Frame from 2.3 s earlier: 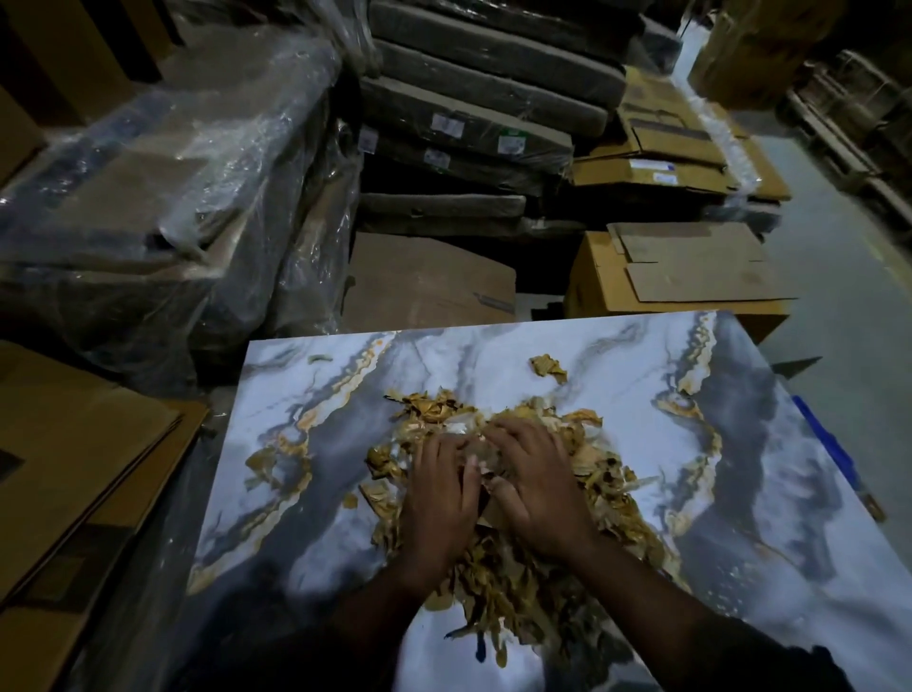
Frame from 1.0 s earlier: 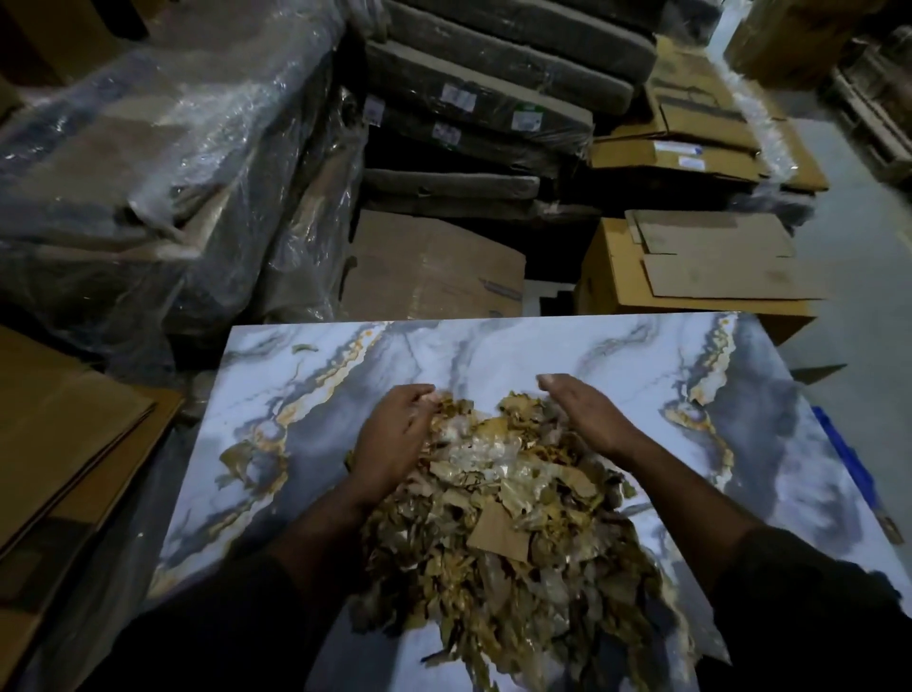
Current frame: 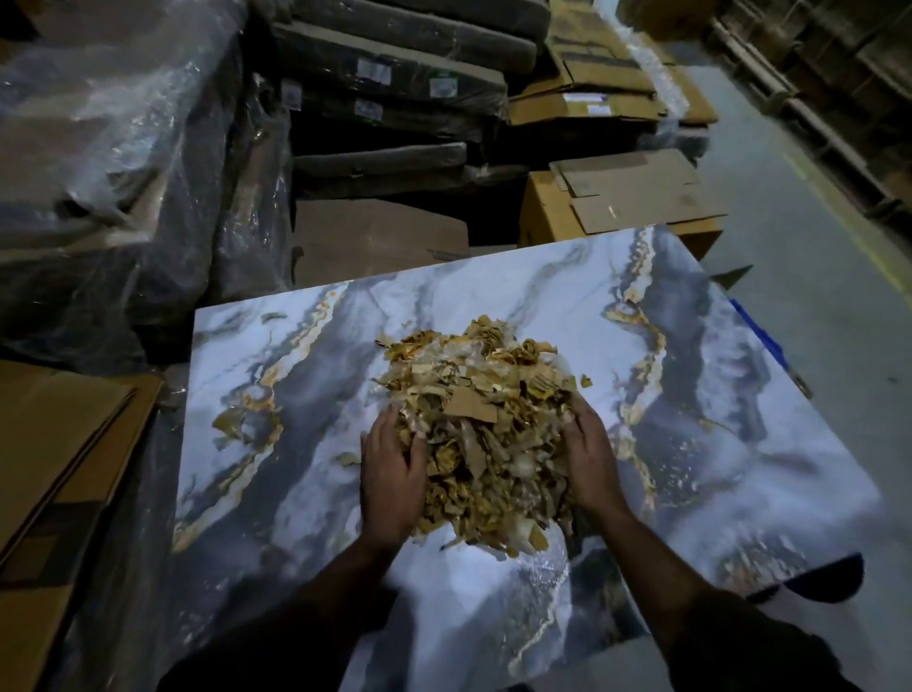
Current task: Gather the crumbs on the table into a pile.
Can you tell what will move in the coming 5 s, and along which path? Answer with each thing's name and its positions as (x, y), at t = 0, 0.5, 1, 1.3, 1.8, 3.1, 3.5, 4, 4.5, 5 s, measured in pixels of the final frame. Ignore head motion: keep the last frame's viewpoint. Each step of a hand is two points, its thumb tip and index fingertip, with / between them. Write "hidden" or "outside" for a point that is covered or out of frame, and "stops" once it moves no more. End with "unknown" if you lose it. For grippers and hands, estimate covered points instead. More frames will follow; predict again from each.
left hand: (415, 432)/(397, 407) (430, 462)/(396, 433) (389, 449)/(367, 433) (418, 372)/(406, 356) (408, 317)/(388, 314) (389, 403)/(397, 382) (437, 476)/(395, 436) (452, 393)/(433, 359) (460, 382)/(458, 380) (446, 343)/(467, 343)
right hand: (568, 418)/(569, 396) (557, 463)/(590, 435) (582, 452)/(599, 438) (552, 382)/(552, 377) (565, 332)/(561, 333) (577, 388)/(558, 383) (539, 458)/(573, 427) (469, 402)/(493, 353) (466, 409)/(469, 386) (468, 339)/(467, 354)

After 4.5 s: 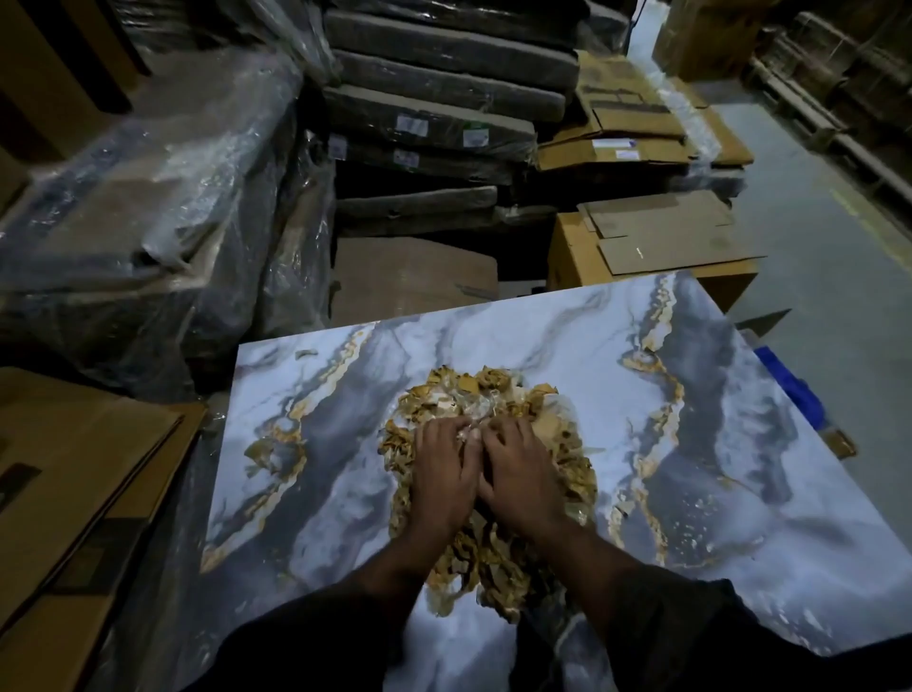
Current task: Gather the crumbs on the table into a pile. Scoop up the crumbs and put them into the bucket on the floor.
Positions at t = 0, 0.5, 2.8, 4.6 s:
pile of cardboard and tape scraps: (487, 478) (490, 467) (468, 475) (468, 475)
handful of cardboard scraps: hidden (483, 403) (507, 441) outside
left hand: (469, 430)/(468, 426) (456, 392)/(476, 393) (507, 419)/(499, 402) outside
right hand: (475, 455)/(479, 431) (476, 390)/(476, 403) (517, 429)/(501, 422) outside

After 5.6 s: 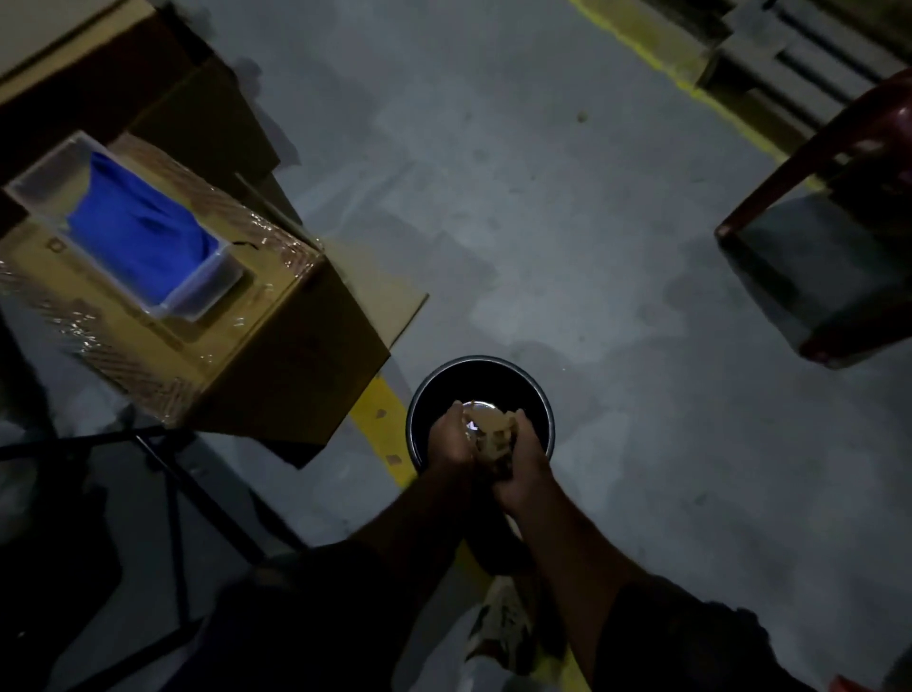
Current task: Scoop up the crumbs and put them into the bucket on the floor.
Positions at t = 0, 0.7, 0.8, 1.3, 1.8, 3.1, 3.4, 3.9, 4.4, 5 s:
left hand: (460, 404)/(479, 421) (430, 379)/(445, 383) (318, 365)/(349, 348) unknown
right hand: (512, 410)/(478, 417) (429, 365)/(419, 384) (311, 351)/(312, 387) unknown

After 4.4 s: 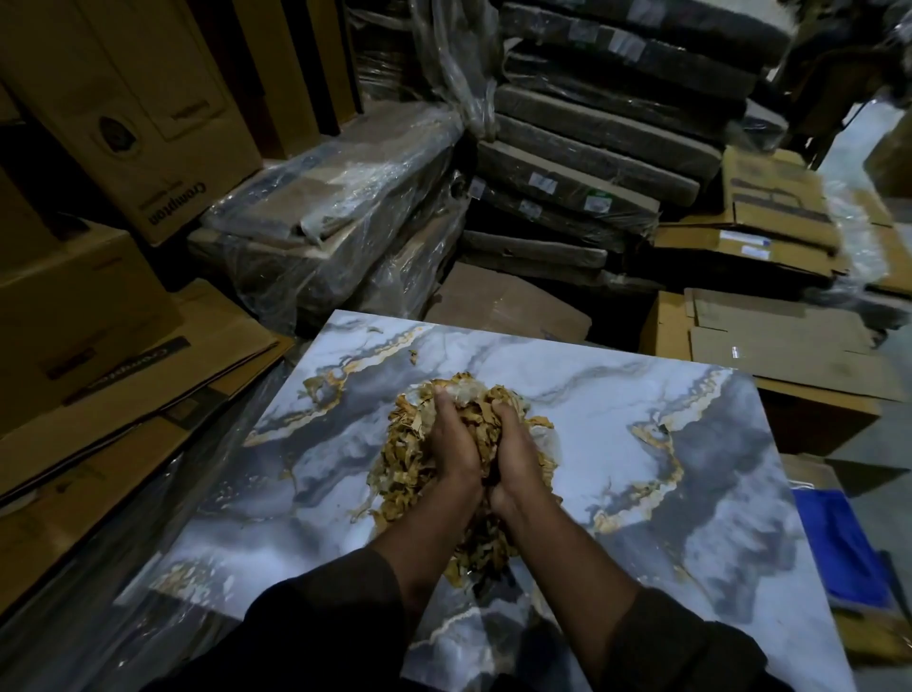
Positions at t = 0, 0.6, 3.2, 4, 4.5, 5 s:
handful of cardboard scraps: (480, 425) (538, 445) hidden outside hidden hidden
left hand: (443, 390)/(473, 394) (527, 408)/(531, 410) outside (684, 589)/(696, 608) (468, 490)/(475, 497) (431, 440)/(425, 425)
right hand: (491, 407)/(478, 411) (547, 429)/(537, 432) outside (685, 604)/(666, 607) (484, 494)/(486, 496) (468, 456)/(486, 438)

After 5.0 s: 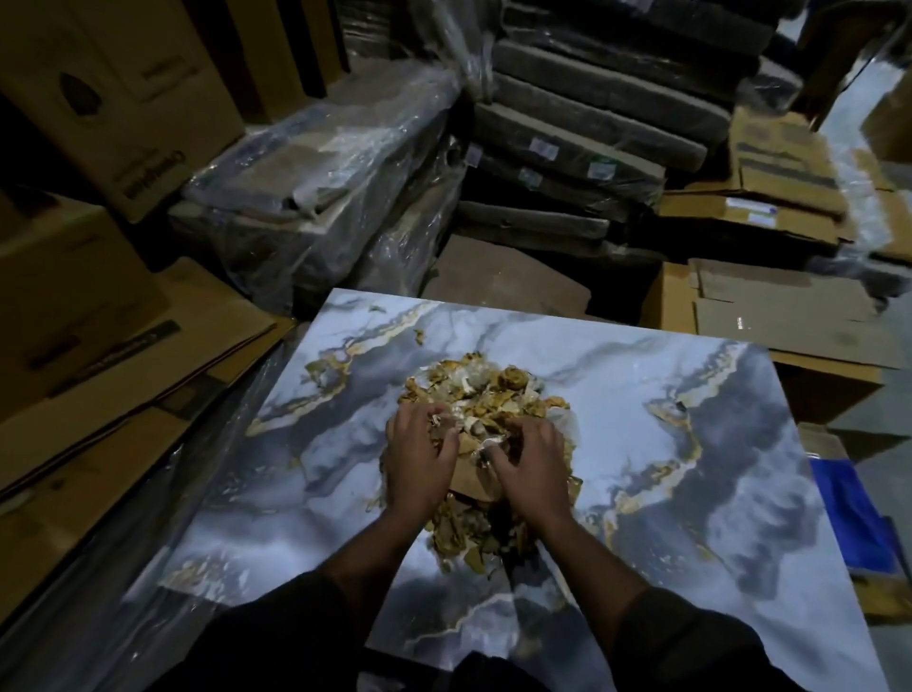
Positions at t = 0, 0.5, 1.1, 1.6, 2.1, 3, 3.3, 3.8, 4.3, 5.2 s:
handful of cardboard scraps: hidden (449, 467) (468, 444) (467, 424) (476, 425) (483, 411) (479, 404) (489, 405) (541, 428) outside
left hand: (451, 428)/(443, 412) (451, 444)/(452, 436) (449, 399)/(458, 411) (453, 382)/(468, 390) (453, 379)/(448, 388) (470, 389)/(469, 380) (487, 383)/(480, 388) (487, 389)/(493, 388) (506, 402)/(527, 398) outside
right hand: (489, 442)/(506, 423) (432, 479)/(456, 415) (447, 440)/(458, 412) (458, 403)/(455, 401) (503, 399)/(479, 389) (495, 394)/(472, 406) (485, 391)/(477, 403) (495, 392)/(474, 392) (545, 409)/(519, 403) outside

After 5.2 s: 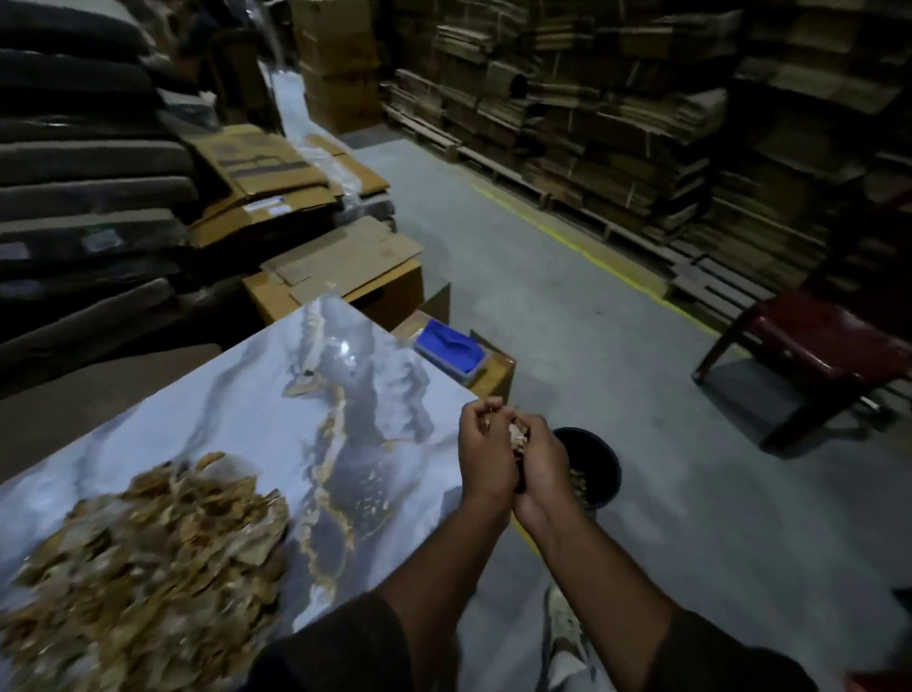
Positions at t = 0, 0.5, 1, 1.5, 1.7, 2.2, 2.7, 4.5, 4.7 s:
pile of cardboard and tape scraps: (142, 585) (142, 585) (142, 585) (142, 585) (142, 585) (142, 585) (142, 585) (153, 570) (152, 569)
handful of cardboard scraps: (513, 437) (594, 454) (582, 477) (572, 468) (571, 469) (567, 472) (567, 472) hidden hidden
left hand: (503, 419)/(508, 409) (610, 401)/(620, 406) (582, 427)/(590, 438) (580, 417)/(592, 425) (591, 399)/(604, 404) (527, 357)/(536, 360) (299, 496)/(315, 491) (3, 605)/(55, 586) (5, 605)/(68, 589)
right hand: (511, 422)/(496, 423) (622, 406)/(608, 410) (603, 437)/(583, 440) (601, 428)/(589, 433) (594, 408)/(583, 411) (532, 353)/(526, 358) (310, 501)/(306, 509) unknown

